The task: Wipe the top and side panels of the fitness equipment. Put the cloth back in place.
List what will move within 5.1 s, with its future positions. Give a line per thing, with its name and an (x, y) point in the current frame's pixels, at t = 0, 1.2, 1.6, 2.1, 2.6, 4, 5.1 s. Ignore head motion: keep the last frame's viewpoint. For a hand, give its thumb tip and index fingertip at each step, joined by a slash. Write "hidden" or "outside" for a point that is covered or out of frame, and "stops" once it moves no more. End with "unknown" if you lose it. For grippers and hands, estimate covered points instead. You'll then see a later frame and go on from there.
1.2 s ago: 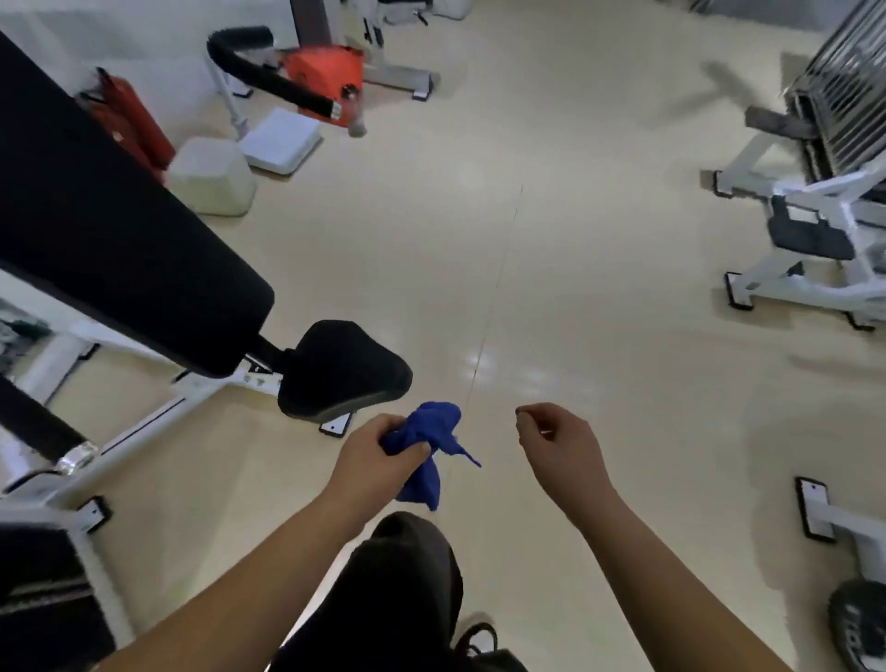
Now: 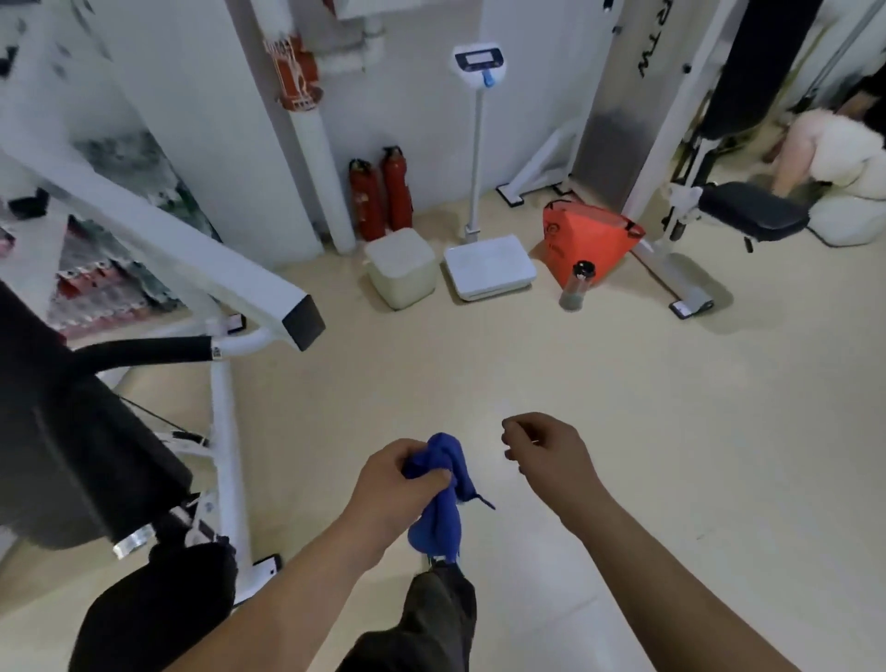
blue cloth: (440, 496) (430, 142) (382, 156) (395, 229) (396, 229) (400, 246) (386, 251)
left hand: (444, 474)/(441, 457) (416, 147)/(418, 138) (385, 159)/(386, 154) (391, 216)/(390, 219) (381, 223)/(382, 225) (369, 254)/(375, 253) (356, 248)/(356, 249)
right hand: (510, 425)/(499, 428) (441, 132)/(439, 133) (391, 159)/(388, 155) (403, 223)/(398, 222) (408, 222)/(407, 223) (423, 234)/(417, 236) (403, 238)/(402, 237)

